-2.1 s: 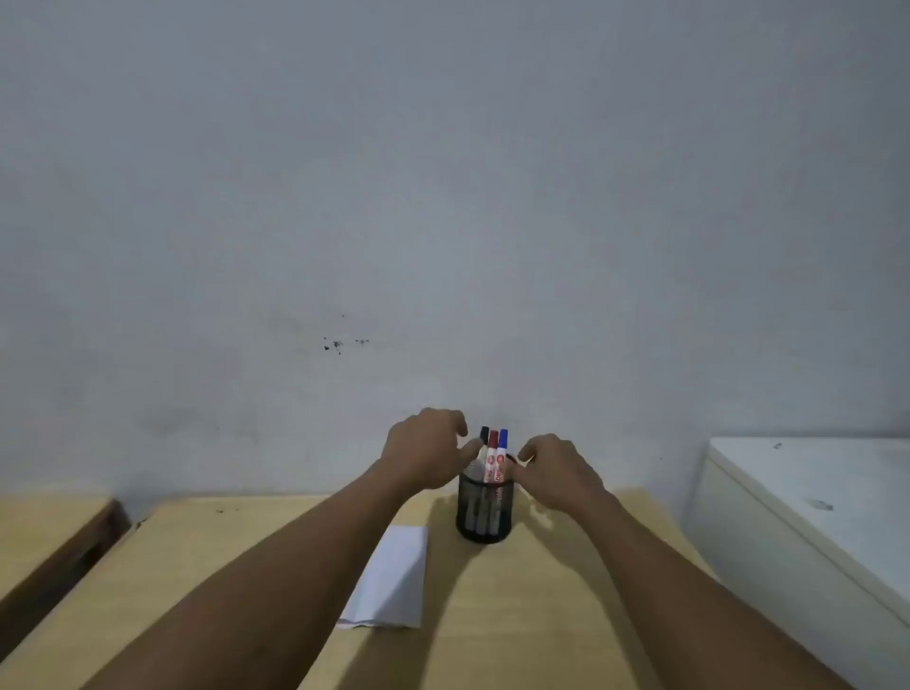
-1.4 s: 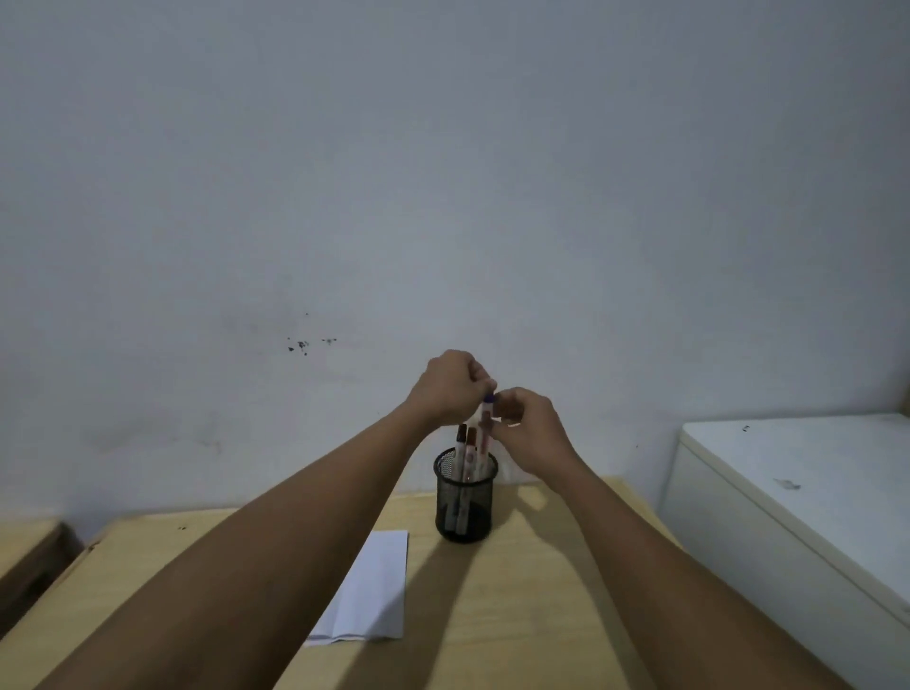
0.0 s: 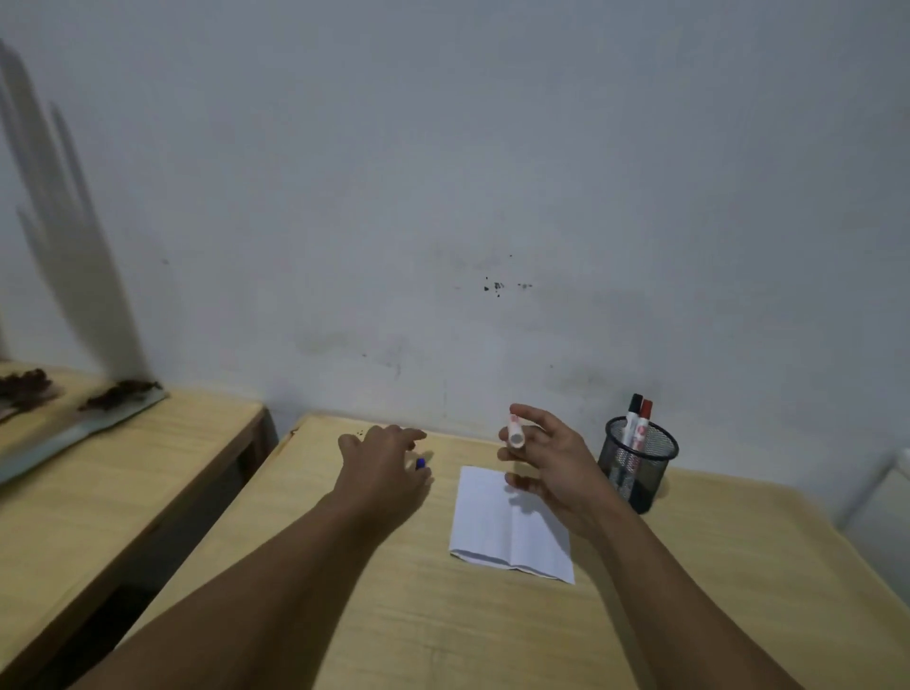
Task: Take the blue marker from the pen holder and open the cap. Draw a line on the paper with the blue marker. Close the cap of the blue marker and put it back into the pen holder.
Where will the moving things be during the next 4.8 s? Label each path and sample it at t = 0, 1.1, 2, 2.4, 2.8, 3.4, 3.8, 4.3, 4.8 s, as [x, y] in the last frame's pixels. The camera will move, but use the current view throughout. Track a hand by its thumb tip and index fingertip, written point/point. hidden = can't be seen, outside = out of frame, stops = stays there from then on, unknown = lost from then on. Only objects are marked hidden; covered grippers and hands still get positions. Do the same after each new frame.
blue marker: [515, 432] [508, 437] [504, 439] [549, 401] [602, 395] [780, 330] [722, 374] [657, 437] [651, 440]
red marker: [636, 444] [636, 444] [636, 444] [636, 444] [636, 444] [636, 444] [636, 444] [639, 444] [660, 373]
blue marker cap: [421, 464] [418, 466] [418, 466] [418, 466] [488, 422] [705, 352] [749, 336] [673, 401] [665, 405]
left hand: [428, 463]/[425, 439] [459, 539]/[466, 490] [459, 540]/[465, 491] [442, 464]/[432, 442] [489, 424]/[491, 422] [706, 356]/[710, 333] [728, 346]/[711, 322] [656, 398]/[650, 391] [654, 318]/[649, 336]
right hand: [507, 435]/[504, 415] [478, 443]/[474, 459] [475, 445]/[473, 461] [518, 396]/[507, 410] [567, 391]/[555, 407] [755, 323]/[720, 363] [723, 359]/[724, 358] [667, 408]/[667, 381] [659, 377]/[660, 355]

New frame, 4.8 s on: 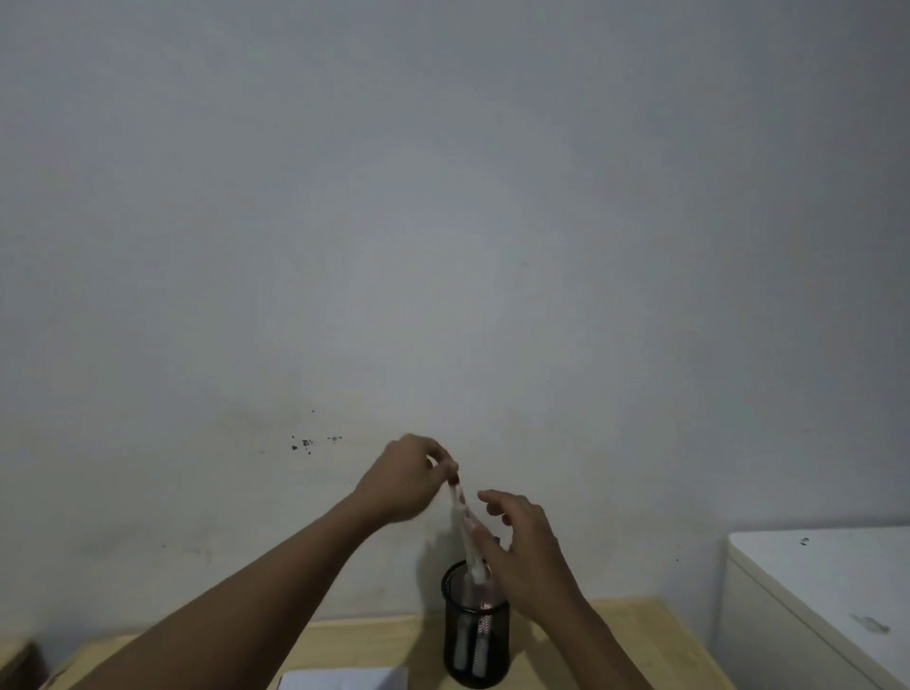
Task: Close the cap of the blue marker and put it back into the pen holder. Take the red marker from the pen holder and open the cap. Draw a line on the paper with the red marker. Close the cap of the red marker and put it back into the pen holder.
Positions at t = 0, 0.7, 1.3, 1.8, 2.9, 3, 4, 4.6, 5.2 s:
red marker: [465, 515] [372, 518] [373, 619] [351, 613] [335, 625] [336, 626] [342, 618] [406, 588] [505, 520]
red marker cap: hidden [304, 502] hidden hidden outside outside outside [320, 626] [435, 535]
left hand: [453, 456]/[453, 475] [292, 496]/[303, 498] [219, 671]/[225, 670] outside outside outside outside [247, 649]/[239, 664] [423, 557]/[426, 535]
right hand: [469, 518]/[473, 490] [325, 513]/[329, 499] [328, 632]/[333, 607] [314, 615]/[309, 627] [289, 652]/[292, 666] [288, 654]/[292, 666] [299, 640]/[299, 655] [357, 598]/[354, 616] [444, 520]/[444, 557]

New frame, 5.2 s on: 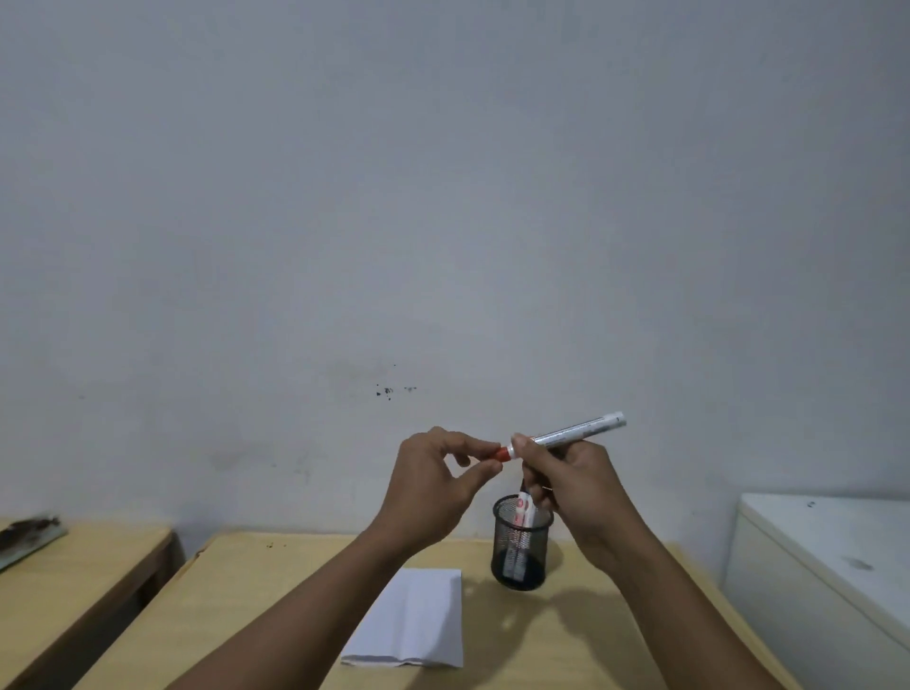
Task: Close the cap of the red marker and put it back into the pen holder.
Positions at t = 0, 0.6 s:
red marker: [560, 437] [553, 468]
red marker cap: [500, 454] [566, 430]
left hand: [497, 461]/[500, 446] [536, 452]/[525, 436]
right hand: [514, 435]/[513, 461] [555, 445]/[568, 412]

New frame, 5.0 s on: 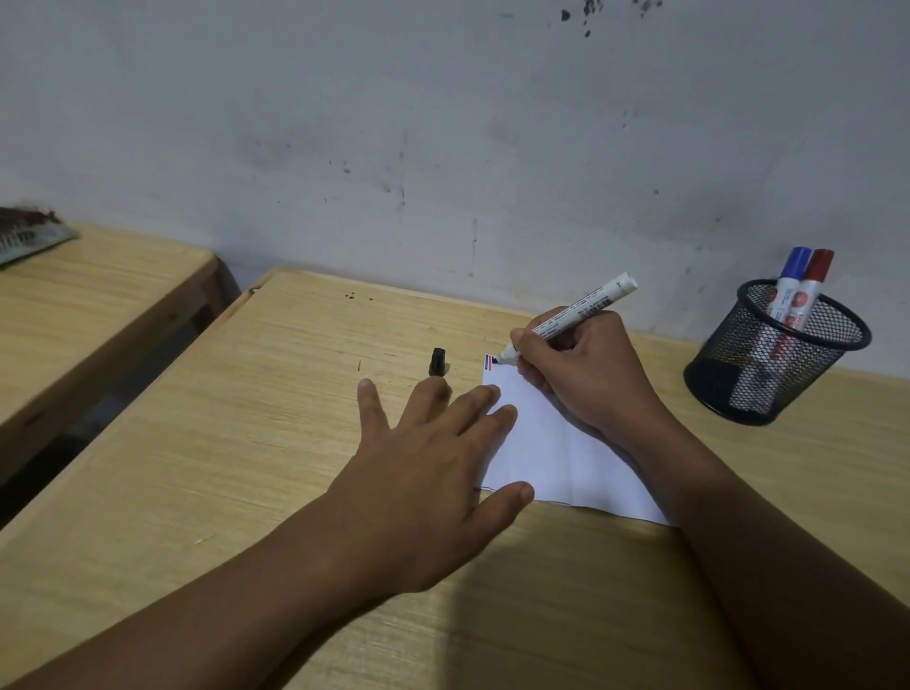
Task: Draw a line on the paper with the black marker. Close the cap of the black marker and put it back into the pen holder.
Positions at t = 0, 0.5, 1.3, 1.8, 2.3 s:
black marker: [566, 317] [576, 317] outside hidden hidden
black marker cap: [438, 361] [438, 361] [539, 288] outside hidden
left hand: [532, 477]/[516, 395] [530, 475]/[514, 400] [549, 284]/[549, 286] unknown
right hand: [513, 327]/[514, 344] [521, 328]/[523, 341] [824, 221]/[785, 251] unknown

